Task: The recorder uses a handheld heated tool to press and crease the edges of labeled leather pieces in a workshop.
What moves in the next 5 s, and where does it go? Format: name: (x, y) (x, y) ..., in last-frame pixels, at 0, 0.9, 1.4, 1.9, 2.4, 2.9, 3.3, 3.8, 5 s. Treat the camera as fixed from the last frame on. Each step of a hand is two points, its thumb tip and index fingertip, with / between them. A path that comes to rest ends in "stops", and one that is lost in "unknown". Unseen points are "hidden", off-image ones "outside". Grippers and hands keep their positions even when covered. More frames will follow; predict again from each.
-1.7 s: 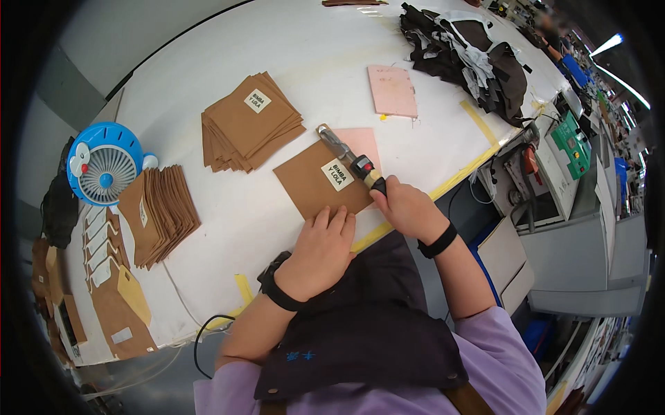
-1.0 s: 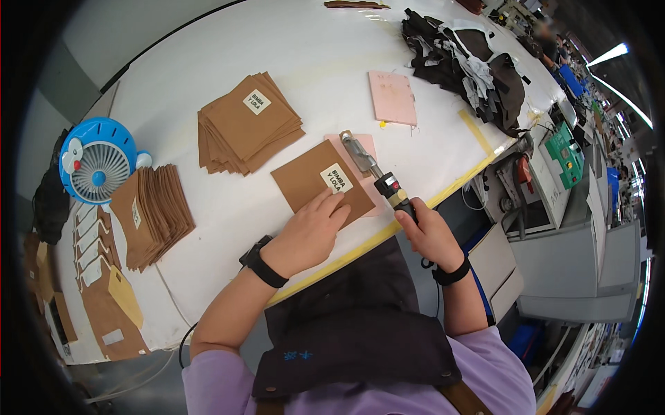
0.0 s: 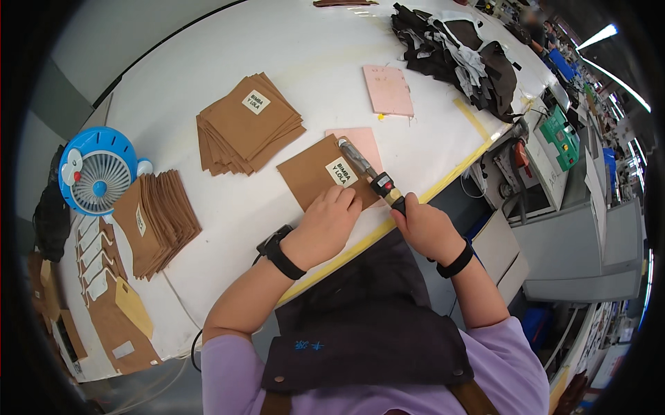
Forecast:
handheld heated creasing tool: (380, 183) (370, 164) (382, 179) (373, 160) (369, 156) (401, 206) (386, 189) (374, 167) (401, 210)
right hand: (393, 211)/(409, 208) (384, 192)/(402, 191) (395, 207)/(412, 205) (387, 187)/(405, 188) (383, 186)/(402, 184) (414, 238)/(432, 235) (401, 218)/(418, 216) (390, 194)/(407, 200) (413, 243)/(430, 241)

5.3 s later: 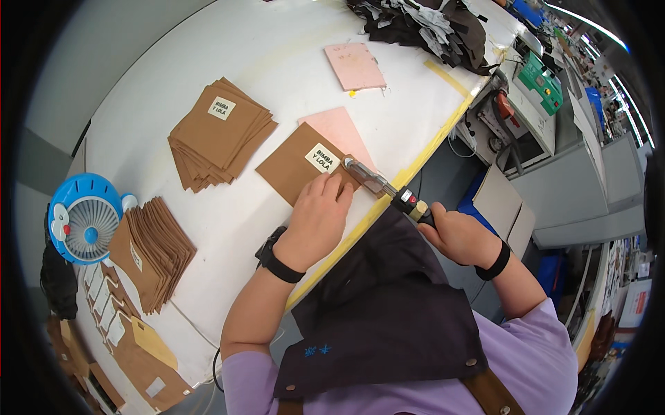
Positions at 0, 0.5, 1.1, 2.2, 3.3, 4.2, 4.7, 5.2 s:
handheld heated creasing tool: (402, 198) (362, 162) (358, 155) (410, 202) (395, 192) (347, 128) stops
brown labeled leather piece: (306, 167) (308, 167) (310, 167) (306, 165) (308, 166) (270, 206) (265, 211) (265, 211)
left hand: (340, 210)/(347, 185) (343, 211)/(349, 184) (344, 211)/(350, 185) (342, 209)/(348, 184) (341, 209)/(348, 184) (301, 236)/(294, 208) (231, 151)/(228, 143) (223, 137)/(219, 137)
right hand: (419, 227)/(437, 220) (388, 195)/(397, 183) (383, 184)/(395, 175) (428, 230)/(435, 213) (416, 222)/(425, 209) (369, 153)/(372, 156) stops

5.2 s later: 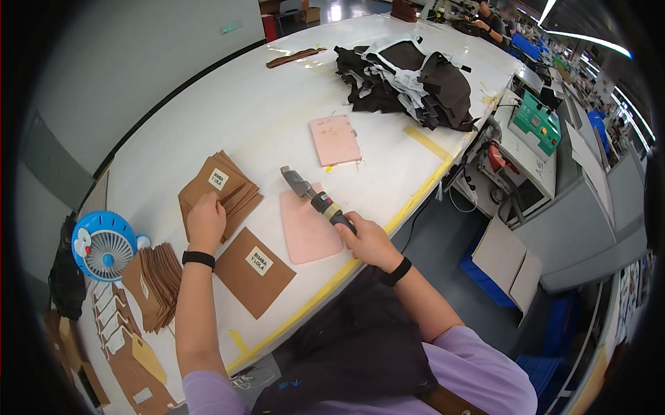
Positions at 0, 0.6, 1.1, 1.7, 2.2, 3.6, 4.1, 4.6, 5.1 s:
handheld heated creasing tool: (320, 201) (340, 201) (338, 217) (325, 209) (325, 217) (338, 222) (343, 229) (343, 223) (356, 235)
brown labeled leather piece: (212, 188) (294, 228) (294, 230) stops
left hand: (220, 203)/(217, 203) (307, 260)/(310, 253) (312, 264)/(313, 256) stops
right hand: (337, 227)/(344, 222) (358, 229)/(359, 224) (359, 246)/(364, 224) (346, 239)/(352, 213) (345, 246)/(352, 219) (360, 251)/(364, 228) (359, 253)/(376, 247) (355, 244)/(375, 241) (369, 259)/(387, 254)

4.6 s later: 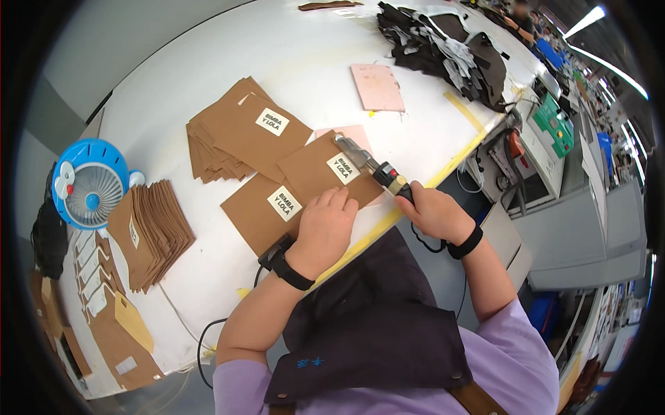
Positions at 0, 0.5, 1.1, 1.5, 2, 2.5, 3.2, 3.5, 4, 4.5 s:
handheld heated creasing tool: (383, 173) (396, 188) (408, 209) (399, 196) (380, 165) (412, 219) (413, 220) (386, 175) (375, 160) (416, 224)
right hand: (395, 197)/(413, 198) (408, 216)/(425, 214) (422, 237)/(438, 234) (411, 228)/(429, 224) (395, 194)/(413, 195) (423, 247)/(441, 242) (422, 246)/(440, 242) (400, 204)/(418, 204) (388, 190)/(407, 190) (428, 252)/(446, 250)

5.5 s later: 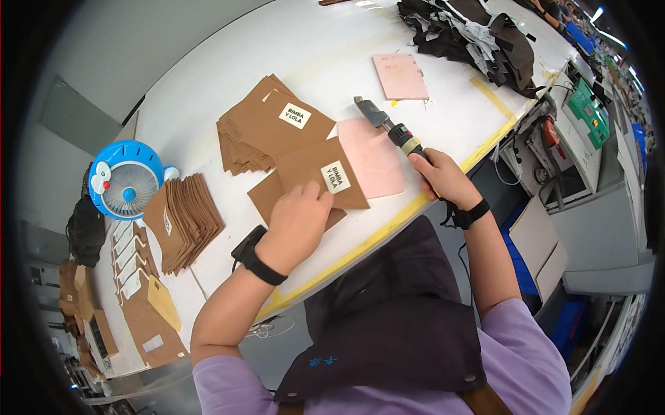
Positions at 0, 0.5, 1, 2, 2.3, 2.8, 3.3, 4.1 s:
handheld heated creasing tool: (398, 134) (400, 131) (402, 130) (404, 125) (413, 150) (423, 197) (408, 176) (385, 137)
brown labeled leather piece: (319, 177) (292, 199) (275, 204) stops
brown labeled leather piece: (285, 128) (285, 128) (286, 132) (342, 168) (344, 167) (345, 166) (345, 163) (350, 162)
left hand: (316, 211)/(319, 207) (289, 219)/(285, 210) (266, 140)/(245, 121) (317, 140)/(313, 143) (311, 149)/(306, 140) (343, 187)/(348, 164) (363, 215)/(368, 194) (370, 216)/(371, 198)
right hand: (410, 156)/(420, 174) (413, 152)/(421, 172) (414, 155)/(419, 171) (413, 154)/(416, 168) (427, 181)/(428, 187) (437, 229)/(449, 220) (418, 202)/(437, 197) (398, 162)/(422, 165)

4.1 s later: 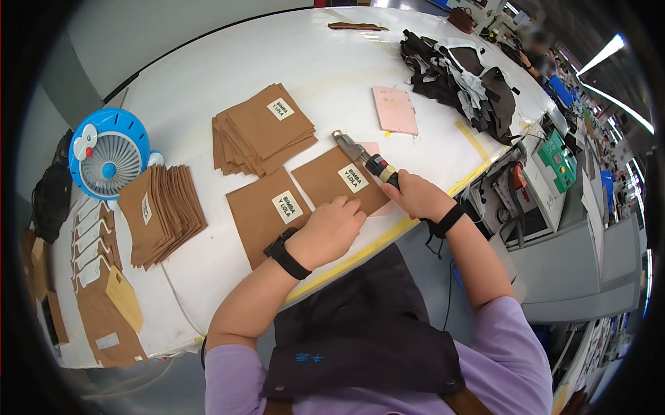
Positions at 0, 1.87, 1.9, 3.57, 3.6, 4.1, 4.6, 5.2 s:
handheld heated creasing tool: (374, 164) (379, 174) (382, 178) (375, 164) (377, 169) (385, 174) (370, 161) (410, 220)
right hand: (384, 188)/(403, 193) (391, 200)/(409, 196) (394, 205)/(412, 201) (388, 189)/(407, 195) (391, 193)/(409, 197) (395, 196)/(416, 199) (380, 185)/(399, 184) (427, 249)/(430, 236)

